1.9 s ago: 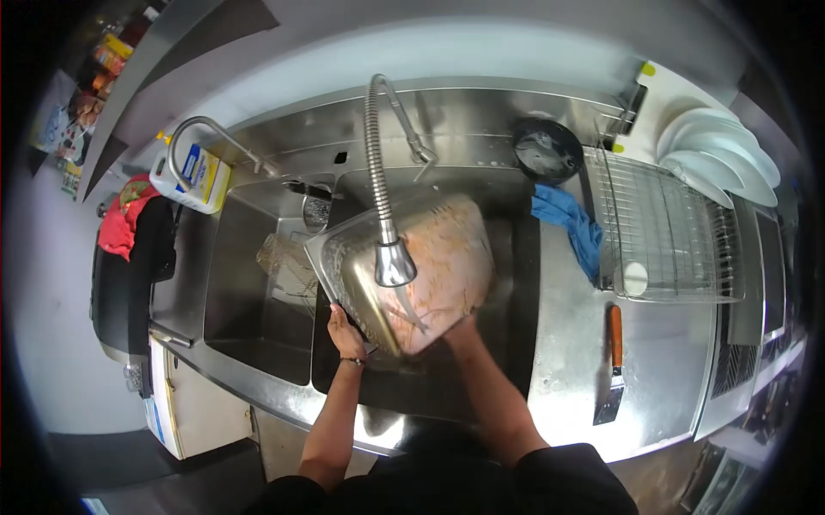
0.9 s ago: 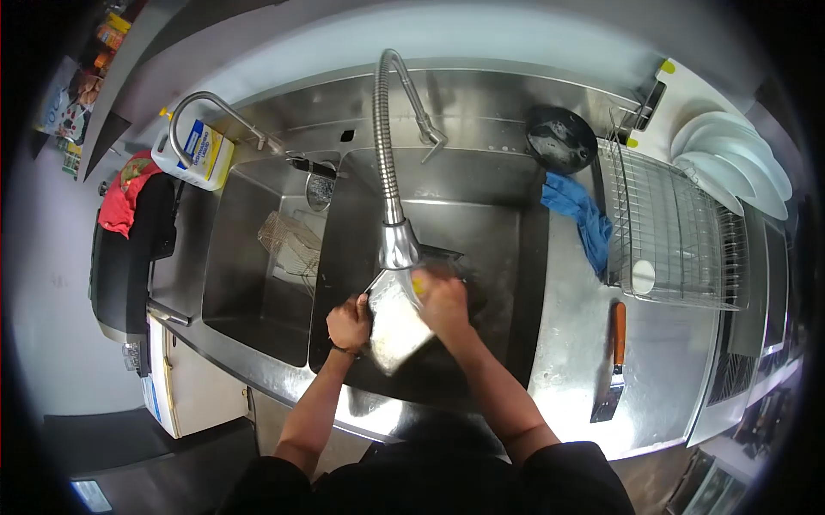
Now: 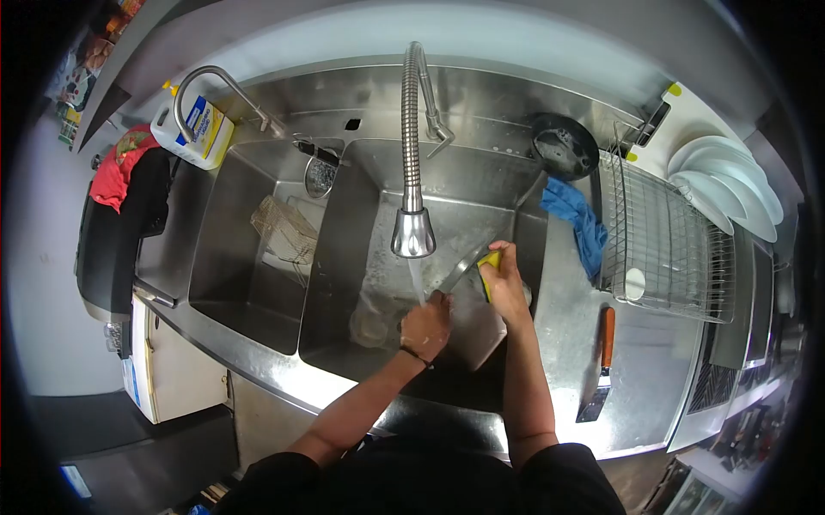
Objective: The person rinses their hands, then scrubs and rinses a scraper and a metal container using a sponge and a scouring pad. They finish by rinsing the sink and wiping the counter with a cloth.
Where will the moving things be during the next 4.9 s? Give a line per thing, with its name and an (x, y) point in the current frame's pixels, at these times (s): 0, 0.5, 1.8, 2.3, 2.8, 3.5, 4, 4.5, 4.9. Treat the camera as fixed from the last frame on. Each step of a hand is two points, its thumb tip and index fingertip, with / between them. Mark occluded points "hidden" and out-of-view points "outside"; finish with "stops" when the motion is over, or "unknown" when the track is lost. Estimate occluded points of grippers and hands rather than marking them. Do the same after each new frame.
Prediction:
deep rectangular steel container: (469, 309) (438, 287) (420, 282) (456, 290) (407, 317) (466, 319) (417, 330) (376, 307) (402, 283)
yellow sponge: (489, 270) (552, 132) (562, 150) stops
left hand: (446, 293)/(438, 299) (390, 273)/(386, 284) (312, 288)/(344, 271) (400, 309)/(401, 296) (324, 323)/(328, 317) (368, 356)/(374, 354) (317, 351)/(320, 353) (366, 389)/(349, 398) (337, 341)/(322, 347)
right hand: (484, 259)/(494, 245) (540, 127)/(561, 115) (522, 280)/(512, 239) (502, 363)/(467, 287) (520, 322)/(524, 276) (579, 330)/(591, 248) (530, 326)/(540, 285) (441, 297)/(449, 292) (474, 259)/(472, 265)

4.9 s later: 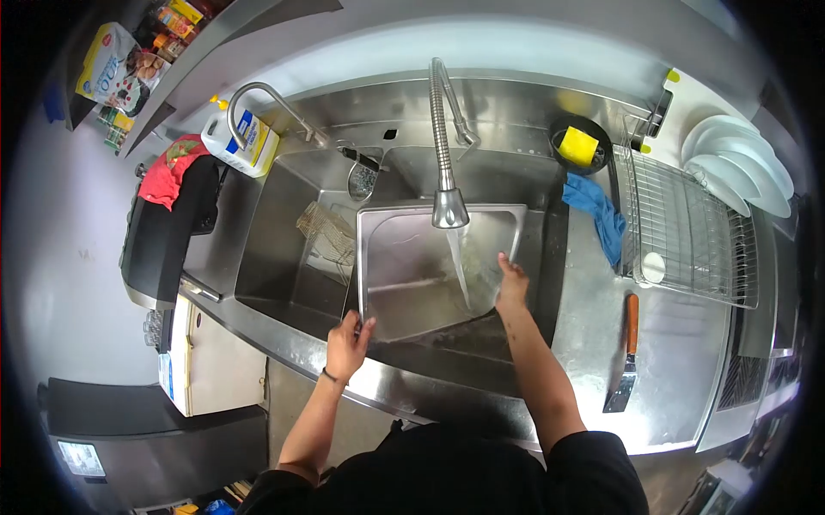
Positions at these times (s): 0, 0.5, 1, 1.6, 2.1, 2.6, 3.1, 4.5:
deep rectangular steel container: (436, 270) (480, 269) (450, 299) (447, 322) (401, 273) (455, 310) (477, 291) (346, 287)
wooden-handled metal scraper: (629, 355) (629, 355) (629, 355) (629, 355) (629, 355) (629, 355) (629, 355) (605, 353)
left hand: (375, 318)/(361, 324) (425, 289)/(416, 291) (364, 288)/(364, 261) (347, 317)/(346, 284) (401, 343)/(392, 301) (445, 378)/(468, 357) (447, 353)/(471, 340) (310, 363)/(301, 351)
right hand: (503, 251)/(502, 259) (533, 289)/(542, 298) (540, 288)/(551, 267) (538, 315)/(537, 293) (467, 282)/(463, 279) (465, 285)/(458, 280) (488, 289)/(485, 282) (606, 343)/(616, 338)

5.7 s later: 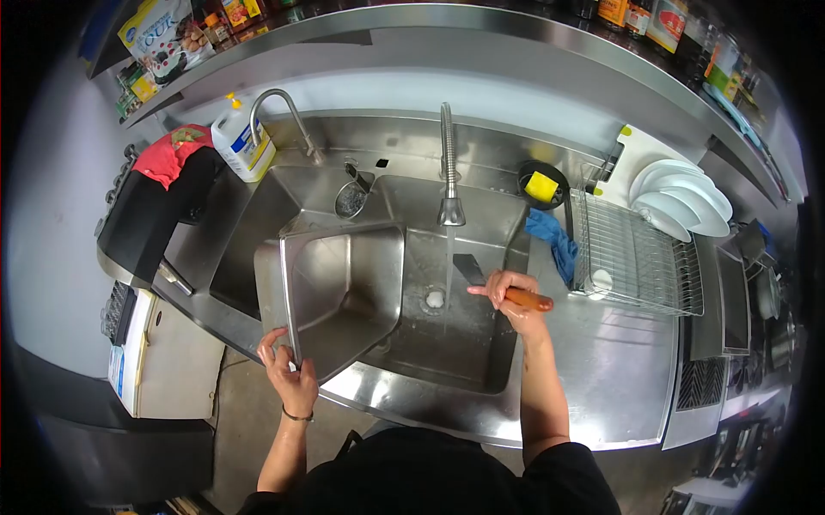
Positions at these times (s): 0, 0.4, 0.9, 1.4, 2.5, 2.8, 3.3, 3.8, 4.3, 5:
deep rectangular steel container: (333, 294) (347, 290) (344, 288) (353, 288) (358, 295) (357, 299) (320, 291) (331, 306) (299, 232) (323, 237)
wooden-handled metal scraper: (500, 287) (497, 275) (498, 276) (633, 257) (613, 248) stops
blue cloth: (554, 238) (554, 238) (554, 238) (554, 238) (544, 249) (529, 386) (375, 365) (602, 406) (665, 359) (548, 322)
left hand: (301, 359)/(293, 360) (309, 353)/(300, 354) (309, 352)/(303, 352) (312, 348)/(306, 351) (317, 356)/(312, 352) (311, 351)/(305, 347) (282, 338)/(277, 333) (288, 357)/(287, 348) (278, 357)/(276, 356) (278, 361)/(270, 349)
right hand: (490, 295)/(498, 297) (500, 283)/(503, 282) (531, 264)/(532, 264) (633, 254)/(629, 245) (538, 265)/(538, 249) (536, 408)/(537, 389) (374, 390)/(381, 368) (579, 425)/(593, 413) (647, 362)/(654, 356) (542, 351)/(543, 330)

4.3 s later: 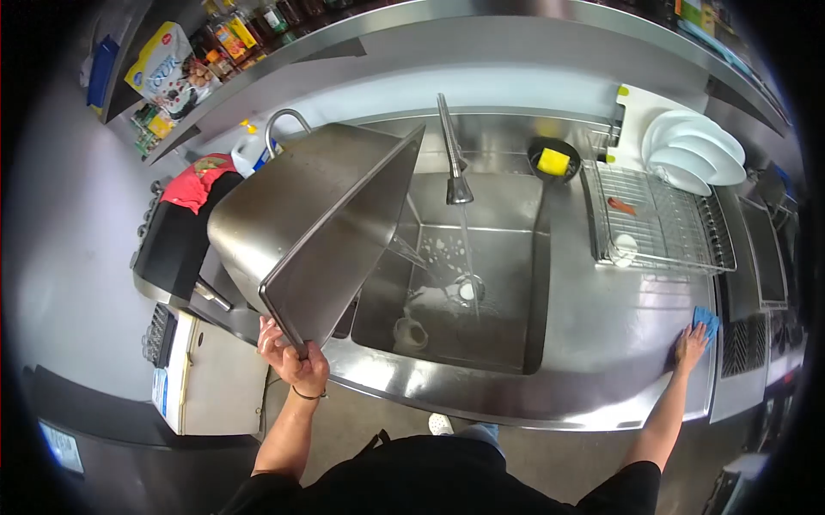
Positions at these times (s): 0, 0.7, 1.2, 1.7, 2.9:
deep rectangular steel container: (316, 225) (336, 226) (293, 268) (293, 270) (343, 269)
blue cloth: (704, 323) (576, 294) (589, 283) stops
left hand: (305, 344)/(301, 340) (303, 344)/(293, 330) (284, 364)/(257, 346) (285, 351)/(256, 333) (306, 362)/(297, 349)
right hand: (686, 328)/(693, 322) (575, 325)/(572, 303) (549, 299)/(544, 284) (442, 252)/(453, 255) (502, 287)/(495, 298)

